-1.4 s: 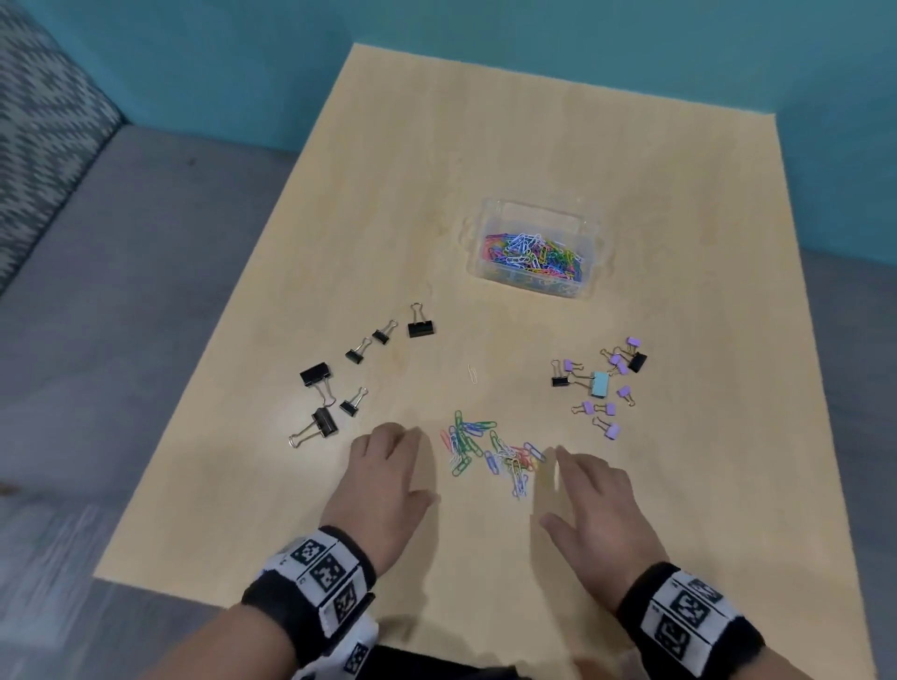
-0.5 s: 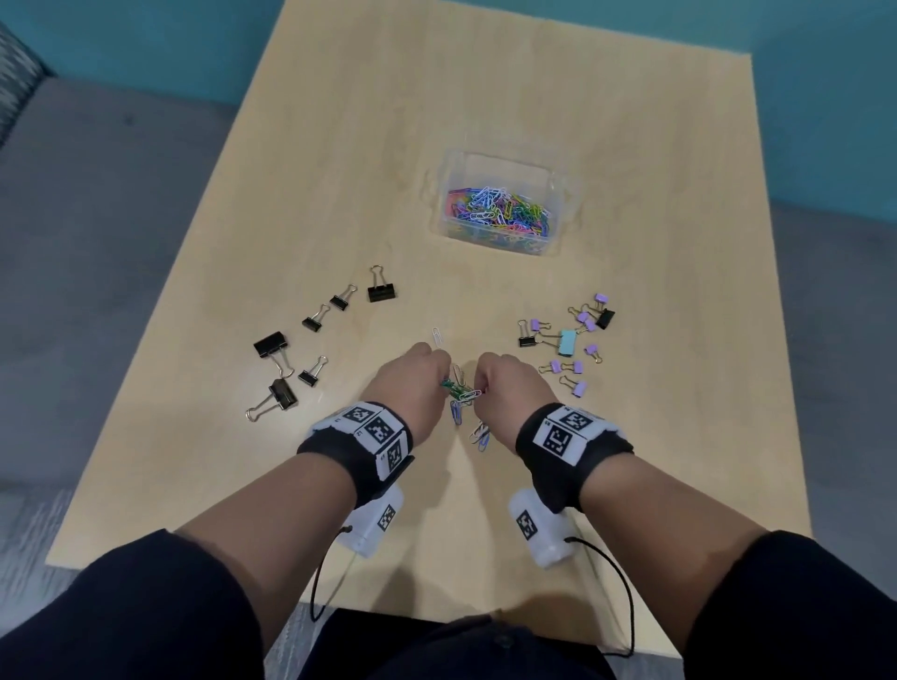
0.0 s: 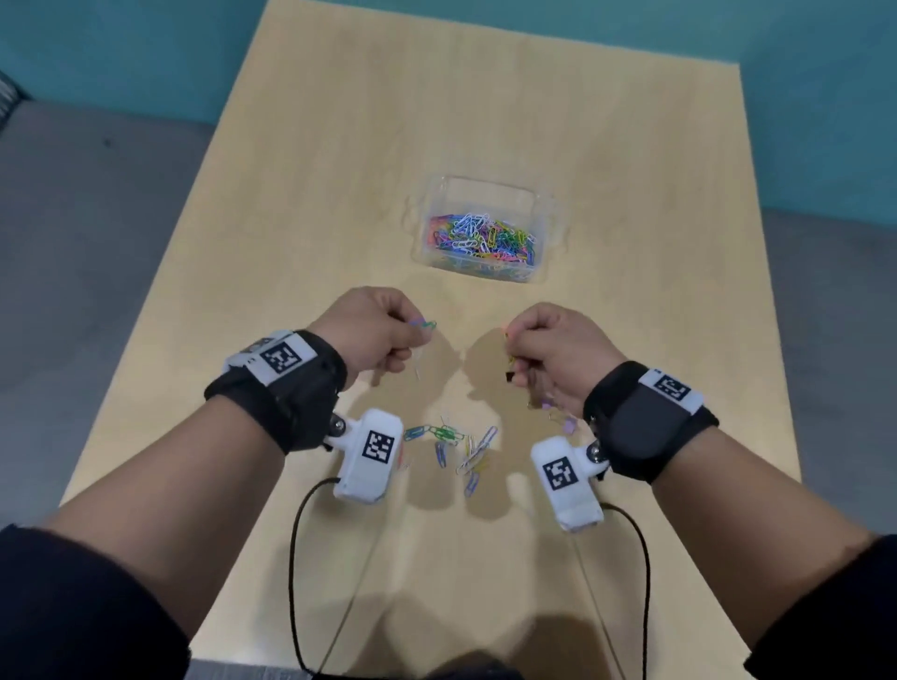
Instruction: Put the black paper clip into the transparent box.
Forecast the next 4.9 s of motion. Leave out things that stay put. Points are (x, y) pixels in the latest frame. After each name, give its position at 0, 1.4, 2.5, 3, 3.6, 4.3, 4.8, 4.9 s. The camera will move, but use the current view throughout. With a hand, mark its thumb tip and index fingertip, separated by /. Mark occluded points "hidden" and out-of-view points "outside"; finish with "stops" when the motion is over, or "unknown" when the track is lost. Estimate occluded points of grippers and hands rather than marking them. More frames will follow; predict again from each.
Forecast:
bunch of colored paper clips: hidden (422, 437) (444, 430) (436, 392) hidden hidden hidden hidden
bunch of colored paper clips: hidden (473, 471) (460, 432) (490, 418) hidden hidden hidden hidden
bunch of colored paper clips: hidden hidden hidden (413, 444) (413, 444) (413, 444) (433, 432) (433, 433)
bunch of colored paper clips: hidden hidden hidden (462, 461) (462, 461) (462, 461) (447, 442) (447, 441)
left hand: (426, 341)/(415, 332) (394, 480)/(394, 439) (429, 420)/(436, 428) (427, 403)/(420, 403) (435, 252)/(430, 230) (400, 482)/(403, 435) (416, 432)/(411, 432) (410, 431)/(411, 433)
right hand: (507, 354)/(513, 341) (503, 522)/(493, 462) (472, 429)/(466, 426) (501, 413)/(492, 404) (525, 240)/(527, 220) (484, 503)/(472, 440) (458, 447)/(452, 434) (465, 447)/(455, 436)

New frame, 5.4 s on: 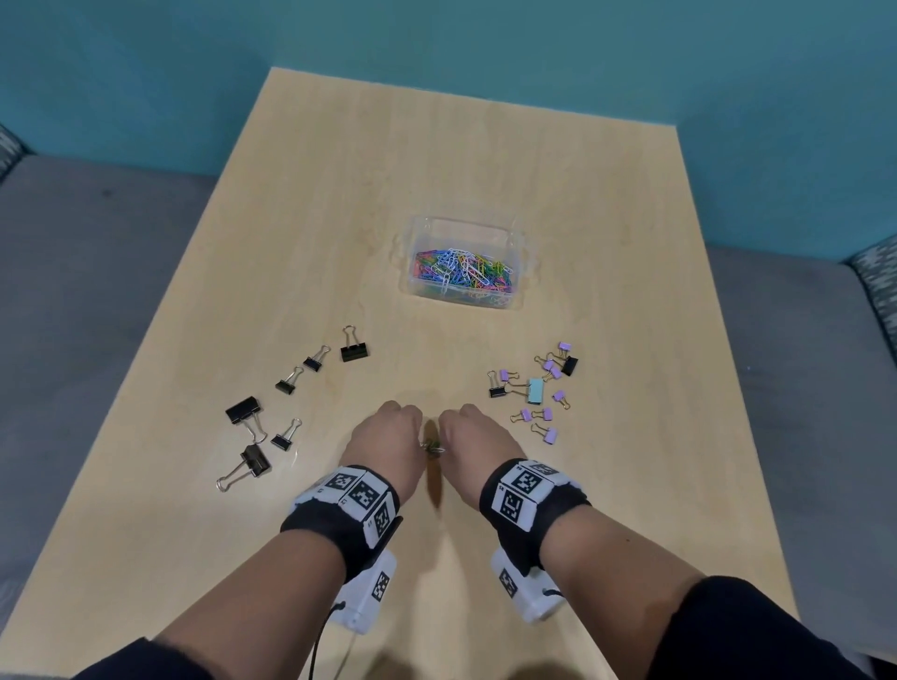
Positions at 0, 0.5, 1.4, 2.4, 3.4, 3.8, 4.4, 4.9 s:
bunch of colored paper clips: (428, 449) (405, 447) (409, 460) (409, 457) (376, 473) (425, 448) (413, 454) (402, 458)
bunch of colored paper clips: (439, 449) (472, 434) hidden hidden (484, 456) (439, 446) (465, 440) (487, 435)
left hand: (404, 439)/(409, 440) (392, 449)/(387, 443) (402, 469)/(396, 474) (404, 463)/(412, 450) (383, 457)/(394, 444) (426, 448)/(412, 447) (415, 453)/(423, 461) (408, 452)/(408, 436)
right hand: (459, 444)/(448, 444) (488, 445)/(479, 438) (460, 450)/(462, 445) (467, 470)/(475, 466) (485, 444)/(475, 440) (452, 444)/(450, 435) (450, 443)/(449, 444) (485, 426)/(489, 416)

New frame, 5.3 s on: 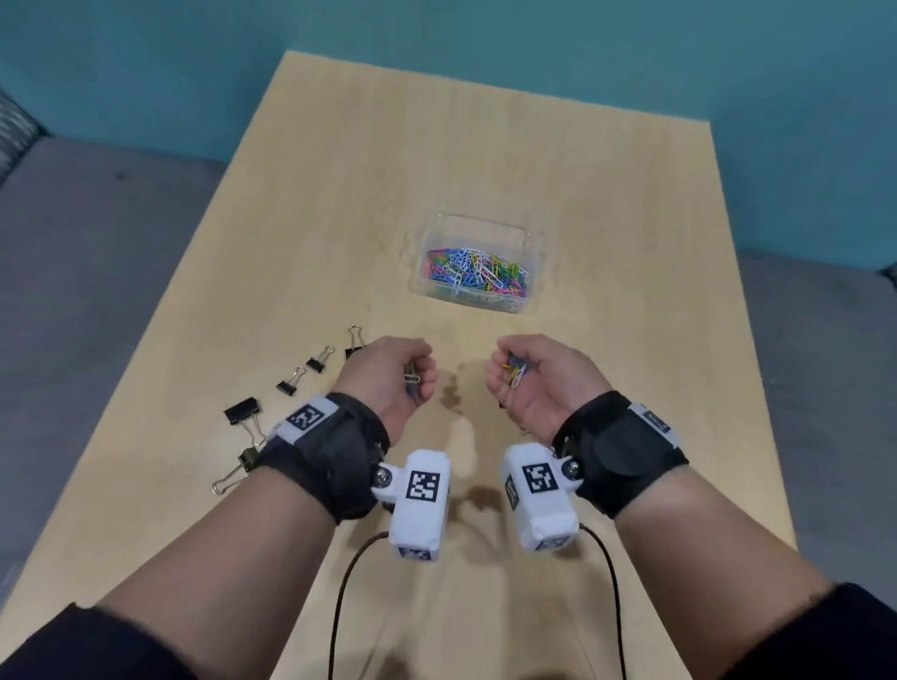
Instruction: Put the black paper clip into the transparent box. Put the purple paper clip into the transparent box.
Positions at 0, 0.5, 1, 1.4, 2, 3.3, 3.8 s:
large black binder clip: (242, 411) (242, 411) (242, 411) (220, 417) (185, 426) (212, 469) hidden
large black binder clip: (249, 458) (249, 458) (249, 458) (249, 458) (249, 458) (222, 446) hidden
medium black binder clip: (583, 381) (583, 381) (583, 381) (583, 381) (583, 381) (632, 393) hidden
left hand: (428, 357)/(428, 355) (425, 194)/(431, 221) (227, 354)/(222, 365) (266, 400)/(257, 388) (194, 401)/(195, 404) (234, 424)/(240, 420) (297, 435)/(274, 443)
right hand: (501, 351)/(500, 349) (555, 216)/(545, 244) (572, 351)/(588, 349) (599, 351)/(594, 354) (597, 350)/(598, 353) (620, 372)/(619, 375) (580, 383)/(595, 385)

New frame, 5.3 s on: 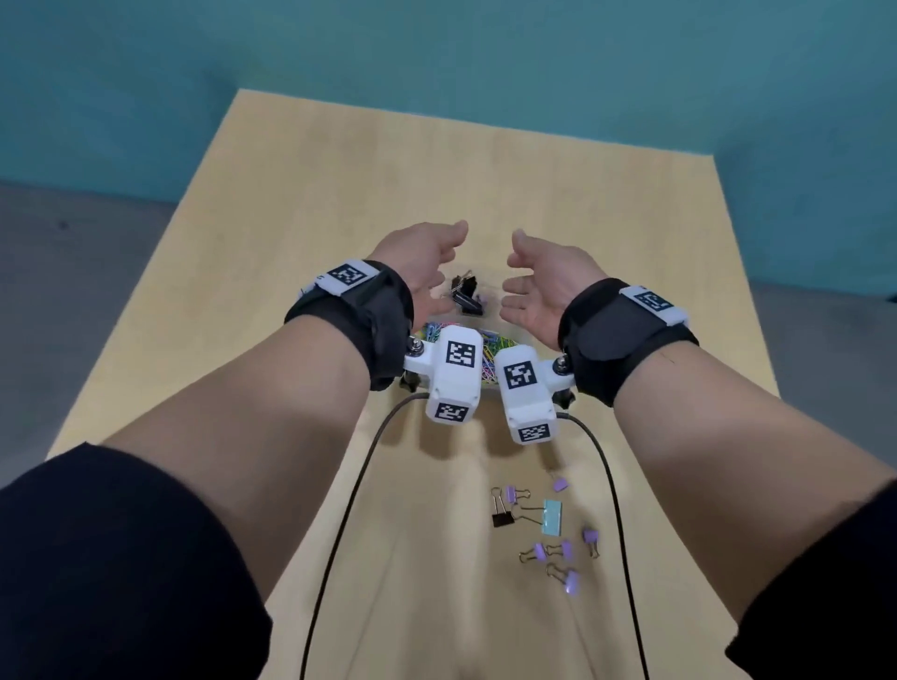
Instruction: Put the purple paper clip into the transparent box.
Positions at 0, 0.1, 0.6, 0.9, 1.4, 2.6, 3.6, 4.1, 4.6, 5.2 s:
small black binder clip: (265, 493) (265, 493) (265, 493) (265, 493) (265, 493) hidden (241, 523) hidden hidden hidden
large black binder clip: (320, 463) (320, 463) (320, 463) (320, 463) (320, 463) (320, 463) (320, 463) (320, 463) (332, 415) (350, 347)
purple binder clip: (540, 551) (540, 551) (540, 551) (540, 551) (540, 551) (540, 551) (540, 551) (540, 551) (540, 551) (582, 549)
purple binder clip: (566, 550) (566, 550) (566, 550) (566, 550) (566, 550) (566, 550) (611, 561) (637, 567) hidden hidden
left hand: (470, 233)/(461, 248) (463, 223)/(457, 236) (250, 482)/(246, 454) (262, 525)/(250, 493) (238, 511)/(238, 492) (281, 498)/(265, 500) (246, 492)/(255, 492) (295, 415)/(281, 432) (357, 445)/(299, 449) (362, 343)/(370, 341)
right hand: (505, 239)/(497, 266) (519, 234)/(508, 260) (580, 557)/(591, 533) (597, 556)/(582, 532) (624, 540)/(615, 529) (617, 585)/(600, 576) (557, 550)/(563, 509) (629, 579)/(629, 567) (565, 533)/(570, 569) (528, 573)/(527, 561)

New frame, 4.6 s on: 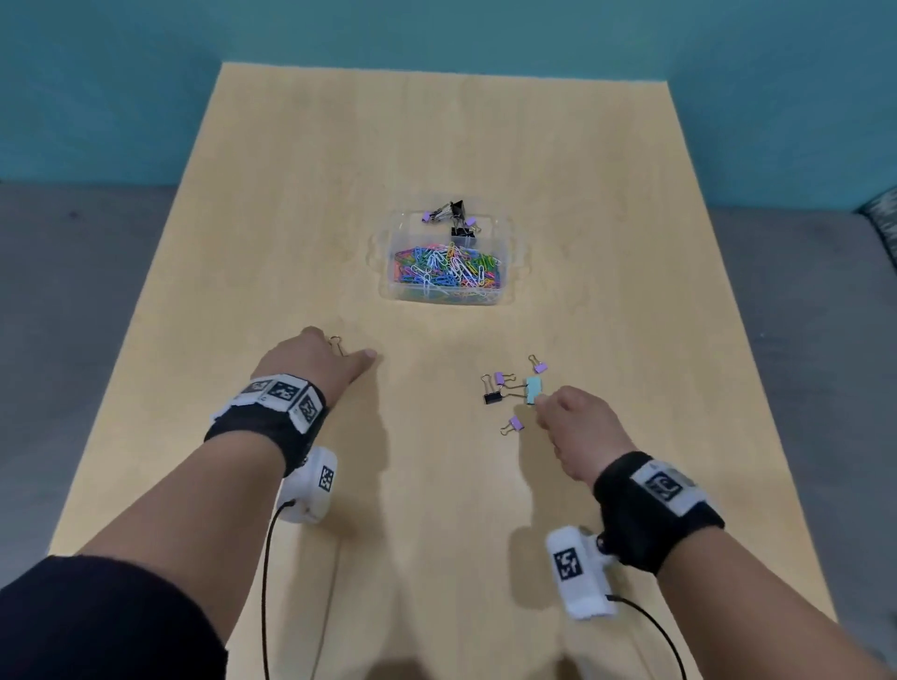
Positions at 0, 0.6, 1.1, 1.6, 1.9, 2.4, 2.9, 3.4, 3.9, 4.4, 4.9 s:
large black binder clip: (342, 320) (351, 253) hidden hidden hidden hidden hidden hidden hidden hidden hidden
small black binder clip: (492, 397) (492, 397) (492, 397) hidden hidden hidden hidden hidden hidden hidden (425, 232)
light blue binder clip: (533, 390) (533, 390) (533, 390) (533, 390) (533, 390) (533, 390) (533, 390) (533, 390) (533, 390) (533, 386) (421, 219)
purple binder clip: (540, 367) (540, 367) (540, 367) (540, 367) (540, 367) (540, 367) hidden hidden hidden (609, 389) (534, 254)
purple binder clip: (514, 423) (554, 408) (591, 395) (581, 280) (521, 212) hidden hidden hidden hidden hidden hidden
purple binder clip: hidden hidden (606, 394) (585, 277) (525, 213) hidden hidden hidden hidden hidden hidden
purple binder clip: hidden hidden (601, 409) (582, 289) (522, 219) hidden hidden hidden hidden hidden hidden
left hand: (367, 348)/(318, 357) (361, 249)/(367, 248) (440, 212)/(443, 204) (509, 395)/(496, 371) (487, 393)/(501, 375) (459, 379)/(475, 360) (511, 380)/(507, 371) (479, 357)/(487, 350) (508, 358)/(521, 363) (549, 399)/(526, 376) (431, 209)/(442, 208)
right hand: (544, 396)/(550, 423) (517, 431)/(515, 421) (588, 381)/(587, 383) (571, 262)/(567, 264) (505, 202)/(503, 202) (529, 205)/(523, 210) (558, 370)/(520, 365) (575, 373)/(573, 367) (601, 385)/(583, 371) (614, 381)/(597, 370) (529, 222)/(520, 224)

